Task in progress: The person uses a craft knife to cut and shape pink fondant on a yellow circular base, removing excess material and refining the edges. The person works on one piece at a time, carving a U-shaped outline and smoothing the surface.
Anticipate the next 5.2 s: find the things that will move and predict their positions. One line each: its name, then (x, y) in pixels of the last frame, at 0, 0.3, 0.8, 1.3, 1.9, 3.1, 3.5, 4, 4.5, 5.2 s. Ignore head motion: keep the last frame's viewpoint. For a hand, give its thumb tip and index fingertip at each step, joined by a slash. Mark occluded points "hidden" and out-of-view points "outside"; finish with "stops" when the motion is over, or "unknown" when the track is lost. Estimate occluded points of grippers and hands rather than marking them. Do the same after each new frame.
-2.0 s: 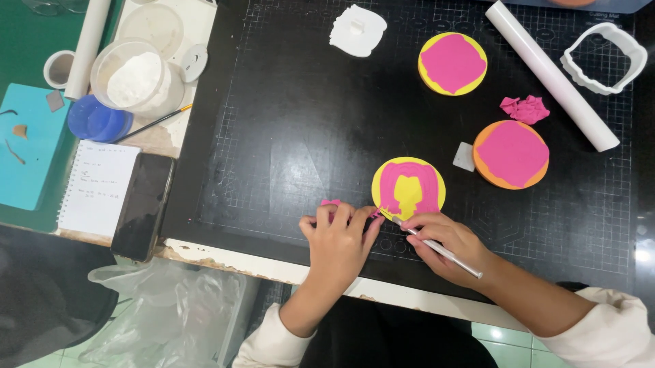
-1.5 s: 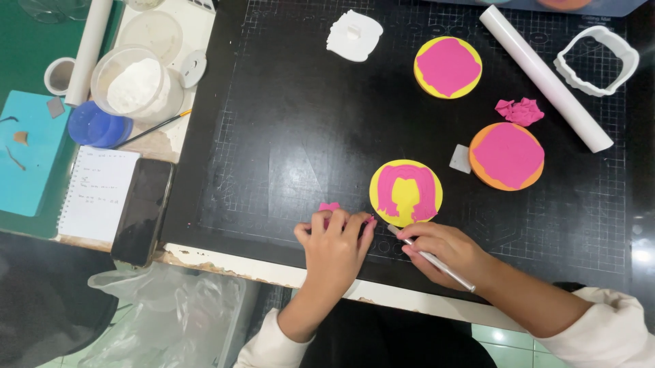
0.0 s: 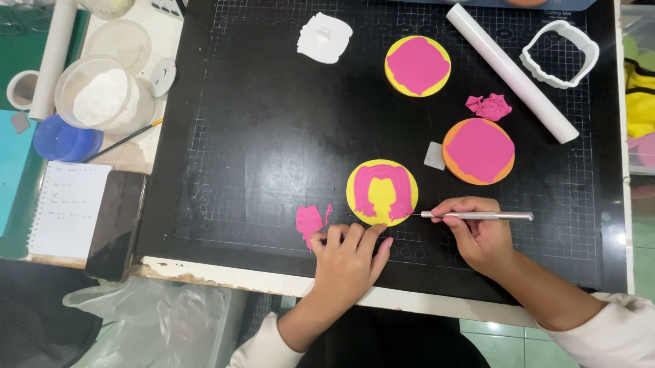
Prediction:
silver craft knife: (475, 216) (481, 204) (473, 211) (473, 214) (475, 213) (465, 216) (463, 225) (526, 218) (435, 238) (432, 243)
left hand: (389, 239)/(381, 228) (389, 239)/(382, 224) (390, 238)/(382, 226) (388, 237)/(382, 226) (388, 237)/(383, 226) (387, 236)/(383, 224) (402, 247)/(391, 232) (360, 242)/(342, 254) (338, 220)/(339, 198) (340, 236)/(347, 211)
right hand: (450, 218)/(458, 209) (459, 213)/(465, 201) (449, 216)/(457, 207) (451, 217)/(459, 210) (454, 218)/(461, 211) (444, 221)/(451, 212) (446, 234)/(451, 227) (506, 209)/(493, 196) (426, 240)/(419, 241) (420, 247)/(420, 247)

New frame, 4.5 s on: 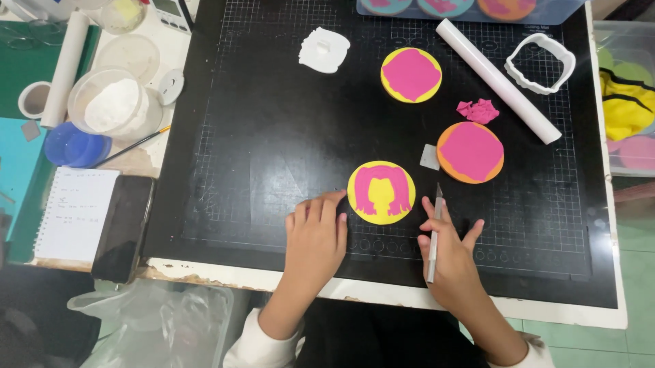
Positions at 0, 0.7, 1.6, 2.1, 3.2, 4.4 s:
silver craft knife: (435, 233) (432, 238) (434, 231) (441, 260) (430, 254) (426, 254)
left hand: (342, 218)/(342, 197) (344, 234)/(351, 209) (368, 237)/(346, 217) stops
right hand: (426, 235)/(420, 236) (421, 242)/(420, 242) (423, 236)/(417, 219) (425, 255)/(434, 251) (419, 251)/(422, 242) (416, 250)/(416, 244)

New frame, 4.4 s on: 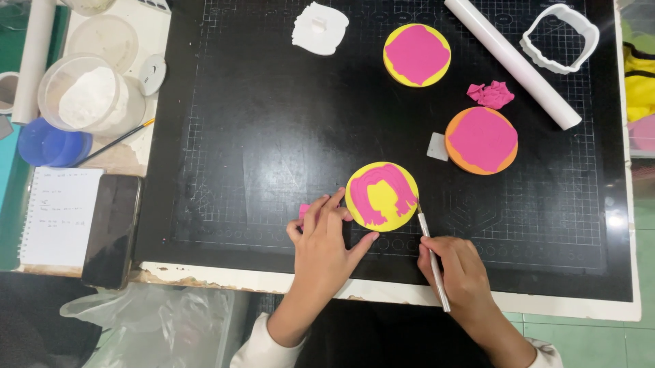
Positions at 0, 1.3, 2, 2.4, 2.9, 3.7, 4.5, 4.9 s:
silver craft knife: (432, 254) (480, 277) (444, 229) (444, 228) (445, 226) (449, 231) (491, 161) (480, 184)
left hand: (375, 237)/(349, 219) (377, 272)/(369, 274) (344, 244)/(353, 226) (345, 242)/(358, 225) (345, 241)/(358, 223) (335, 232)/(350, 201) (327, 235)/(310, 210) (310, 216)/(318, 198)
right hand: (422, 249)/(422, 243) (463, 273)/(453, 278) (426, 237)/(429, 230) (425, 236)/(426, 229) (424, 236)/(427, 227) (424, 242)/(431, 231) (479, 158)/(459, 165) (433, 183)/(446, 177)

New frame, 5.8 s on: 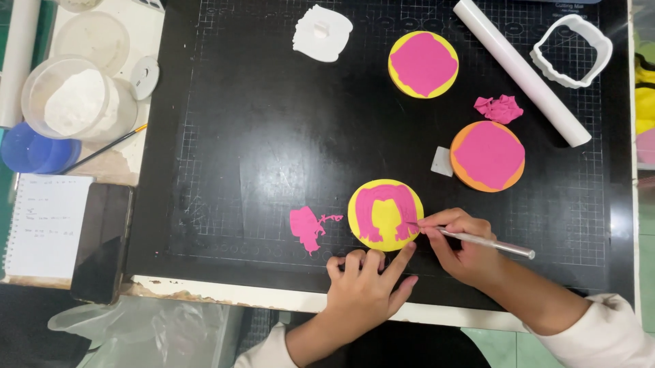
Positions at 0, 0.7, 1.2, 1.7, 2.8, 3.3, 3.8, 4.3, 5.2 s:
silver craft knife: (474, 239) (471, 240) (471, 238) (473, 236) (473, 222) (469, 209) (462, 208) (458, 205) (451, 193)
right hand: (429, 231)/(447, 232) (429, 232)/(445, 229) (429, 230)/(444, 228) (431, 230)/(447, 224) (431, 223)/(469, 174) (433, 217)/(477, 163) (428, 219)/(451, 168) (427, 217)/(444, 179) (425, 205)/(432, 180)

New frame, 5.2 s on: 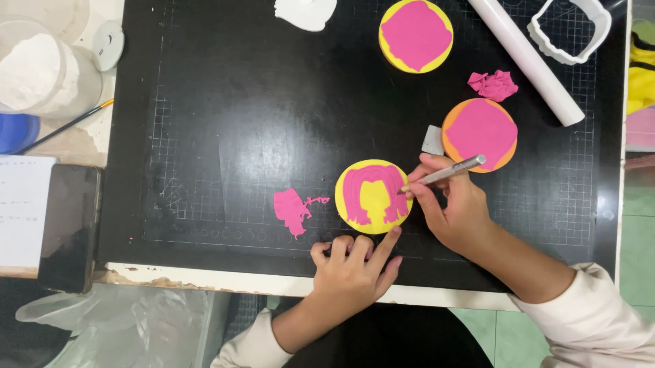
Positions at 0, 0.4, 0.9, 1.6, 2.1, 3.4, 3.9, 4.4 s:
silver craft knife: (442, 174) (437, 174) (429, 175) (430, 174) (427, 178) (406, 243) (396, 268) (400, 269)
left hand: (397, 254)/(395, 228) (397, 255)/(392, 231) (398, 257)/(396, 231) (376, 223)/(383, 204) stops
right hand: (416, 186)/(423, 160) (410, 191)/(417, 163) (407, 194)/(415, 162) (411, 186)/(412, 161) (409, 189)/(408, 166) (396, 237)/(391, 223) (394, 247)/(391, 251) (396, 248)/(394, 252)

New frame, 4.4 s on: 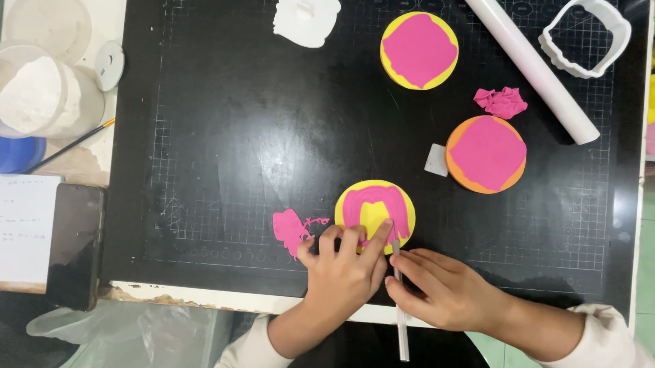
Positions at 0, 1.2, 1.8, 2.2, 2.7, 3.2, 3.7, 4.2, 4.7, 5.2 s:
silver craft knife: (400, 296) (458, 276) (464, 258) (460, 256) (458, 258) (468, 259) (468, 255) (501, 258) (503, 224) (420, 178)
left hand: (377, 246)/(386, 223) (371, 246)/(384, 226) (375, 244)/(387, 226) (375, 243)/(387, 225) (377, 242)/(389, 224) (378, 244)/(388, 227) (387, 240)/(390, 222) (368, 237)/(363, 237) (283, 222)/(279, 232) (360, 259)/(346, 249)
right hand: (396, 274)/(394, 278) (438, 276)/(432, 264) (433, 253)/(438, 252) (431, 250)/(435, 249) (431, 250)/(434, 249) (440, 248)/(445, 253) (434, 249)/(441, 255) (463, 255)/(475, 257) (474, 226)/(461, 219) (379, 194)/(389, 191)

